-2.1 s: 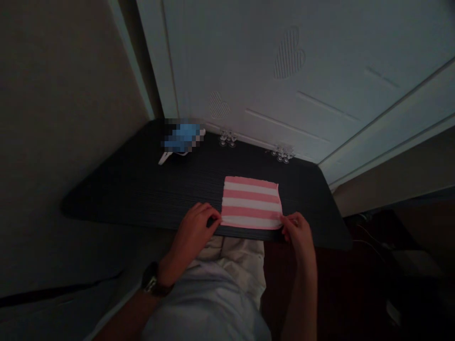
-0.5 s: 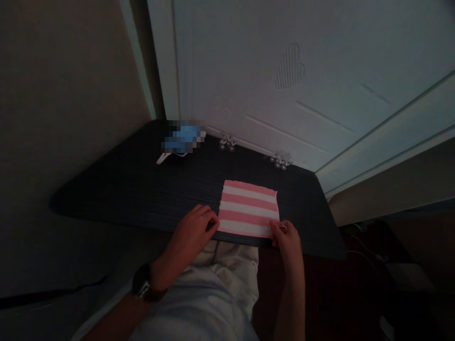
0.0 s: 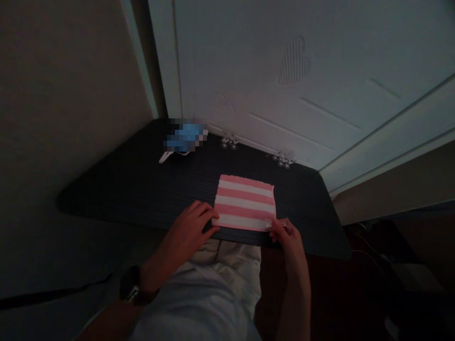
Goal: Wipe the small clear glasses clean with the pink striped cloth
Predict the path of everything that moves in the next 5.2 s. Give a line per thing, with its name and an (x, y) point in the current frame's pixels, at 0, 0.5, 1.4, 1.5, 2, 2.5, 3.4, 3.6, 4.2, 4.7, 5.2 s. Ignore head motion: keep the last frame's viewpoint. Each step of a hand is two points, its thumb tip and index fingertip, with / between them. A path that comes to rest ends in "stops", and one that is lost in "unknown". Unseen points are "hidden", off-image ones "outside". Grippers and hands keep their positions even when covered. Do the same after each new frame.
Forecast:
pink and white striped cloth: (245, 203) (243, 198) (229, 215) (226, 213) (227, 210) (245, 192) (237, 208) (237, 209) stops
small clear stemmed glass: (277, 227) (258, 232) (290, 215) (283, 223) (278, 230) (257, 224) (227, 217) (234, 218) (225, 220) (279, 222) (286, 237)
left hand: (218, 225)/(219, 220) (220, 213)/(222, 214) (230, 174)/(234, 173) (228, 177)/(232, 176) (221, 175)/(227, 172) (215, 146)/(219, 142) (211, 219)/(214, 221) (209, 218)/(214, 219) (206, 223)/(213, 219) (208, 222)/(214, 218) (206, 236)/(217, 222)
right hand: (274, 221)/(273, 230) (260, 229)/(259, 235) (293, 210)/(285, 217) (282, 218)/(275, 224) (283, 224)/(277, 228) unknown

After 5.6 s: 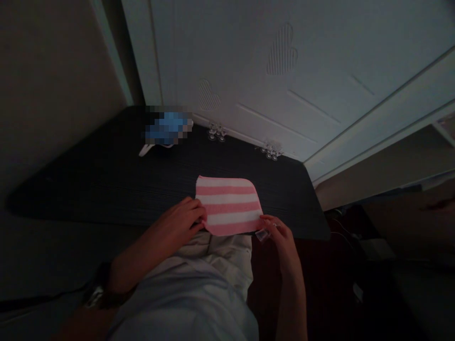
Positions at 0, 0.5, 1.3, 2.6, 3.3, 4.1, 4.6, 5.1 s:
pink and white striped cloth: (228, 206) (228, 201) (231, 220) (231, 207) stops
small clear stemmed glass: (264, 233) (260, 242) (307, 231) (262, 194) (214, 203) (209, 202) (222, 202) (246, 208)
left hand: (205, 222)/(207, 224) (212, 204)/(212, 204) (218, 181)/(218, 184) (207, 203)/(214, 195) (200, 203)/(202, 204) (197, 205)/(200, 207) stops
right hand: (267, 221)/(262, 218) (261, 231)/(258, 238) (305, 215)/(303, 228) (257, 191)/(257, 194) (209, 205)/(211, 205) (210, 206)/(210, 201) (222, 209)/(222, 204) (243, 214)/(245, 211)

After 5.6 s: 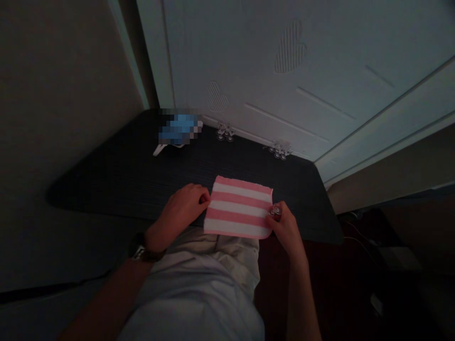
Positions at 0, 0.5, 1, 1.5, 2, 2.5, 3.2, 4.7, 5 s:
small clear stemmed glass: (275, 212) (276, 212) (276, 212) (275, 212) (270, 209) (269, 208) (259, 206) (220, 195) (263, 193)
left hand: (207, 202)/(208, 205) (228, 205)/(232, 203) (250, 219)/(254, 217) (217, 210)/(223, 209) (240, 211)/(247, 205) (268, 213)/(270, 210) (256, 213)/(259, 213) (221, 201)/(224, 199) (262, 197)/(266, 195)
right hand: (271, 217)/(272, 214) (272, 216)/(272, 213) (271, 217)/(273, 214) (272, 217)/(272, 214) (267, 215)/(269, 209) (272, 217)/(272, 209) (276, 218)/(272, 215) (278, 219)/(271, 216) (276, 208)/(274, 201)

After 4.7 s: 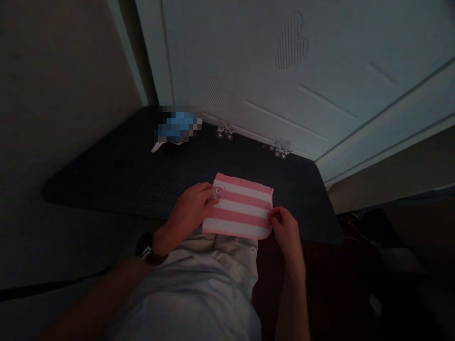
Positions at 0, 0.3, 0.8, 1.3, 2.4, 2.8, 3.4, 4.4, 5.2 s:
small clear stemmed glass: (218, 193) (261, 191) (229, 190) (264, 194) (227, 178) (271, 195) (217, 176) (234, 187) (231, 181)
left hand: (218, 199)/(222, 197) (260, 195)/(264, 194) (228, 195)/(230, 195) (263, 199)/(266, 197) (229, 184)/(229, 183) (269, 196)/(270, 196) (218, 183)/(218, 182) (225, 196)/(233, 186) (212, 189)/(217, 184)
right hand: (276, 218)/(270, 215) (275, 207)/(273, 200) (271, 209)/(269, 200) (272, 208)/(274, 198) (270, 208)/(271, 197) (272, 210)/(275, 197) (273, 210)/(273, 197) (232, 192)/(233, 183) (231, 187)/(230, 183)

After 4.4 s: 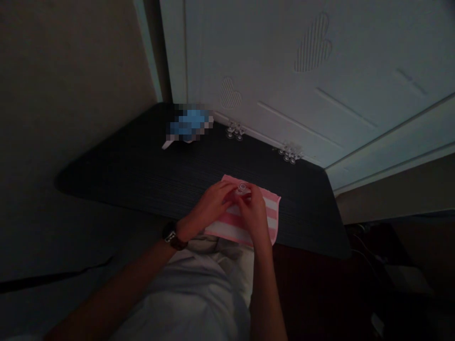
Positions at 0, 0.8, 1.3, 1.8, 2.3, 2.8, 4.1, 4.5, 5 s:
pink and white striped cloth: (245, 211) (244, 210) (245, 211) (243, 212) (244, 212) (244, 212) (243, 200) stops
small clear stemmed glass: (242, 190) (239, 184) (238, 183) (232, 202) (229, 203) (262, 215) (258, 217) (248, 216) (261, 223)
left hand: (232, 199)/(240, 190) (220, 191)/(225, 185) (219, 193)/(226, 188) (217, 204)/(224, 200) (227, 210)/(234, 200) (260, 217)/(264, 215) (257, 222)/(262, 222) (246, 221)/(252, 220) (257, 226)/(267, 223)
right hand: (240, 196)/(241, 186) (238, 190)/(238, 186) (237, 192)/(234, 183) (230, 211)/(229, 203) (255, 216)/(252, 205) (274, 218)/(274, 212) (267, 207)/(263, 199) (266, 216)/(263, 208) (267, 229)/(264, 224)

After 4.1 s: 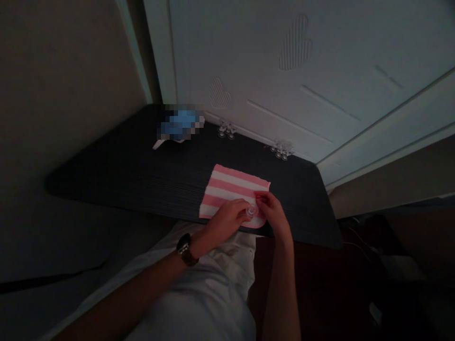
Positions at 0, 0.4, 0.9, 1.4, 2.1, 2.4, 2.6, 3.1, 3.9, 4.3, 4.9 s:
pink and white striped cloth: (237, 196) (237, 195) (237, 195) (239, 198) (236, 197) (235, 197) (234, 198) (232, 198) (223, 208) (229, 206) (228, 212)
small clear stemmed glass: (251, 211) (241, 211) (254, 217) (220, 205) (201, 201) (196, 199) (190, 190) (192, 202) (220, 208) (229, 199) (246, 209)
left hand: (250, 217)/(255, 216) (239, 216)/(244, 214) (250, 220)/(259, 217) (220, 209)/(225, 207) (202, 207)/(205, 203) (198, 204)/(202, 200) (195, 198)/(197, 192) (198, 206)/(202, 199) (211, 214)/(220, 201) (213, 224)/(220, 215) (202, 215)/(209, 207)
right hand: (260, 202)/(256, 194) (258, 210)/(255, 202) (261, 223)/(257, 218) (260, 223)/(258, 220) (260, 224)/(257, 220) (259, 225)/(255, 221) (255, 222)/(251, 220) (249, 216)/(242, 203) (217, 209)/(214, 205) (225, 201)/(224, 198) (240, 205)/(239, 202)

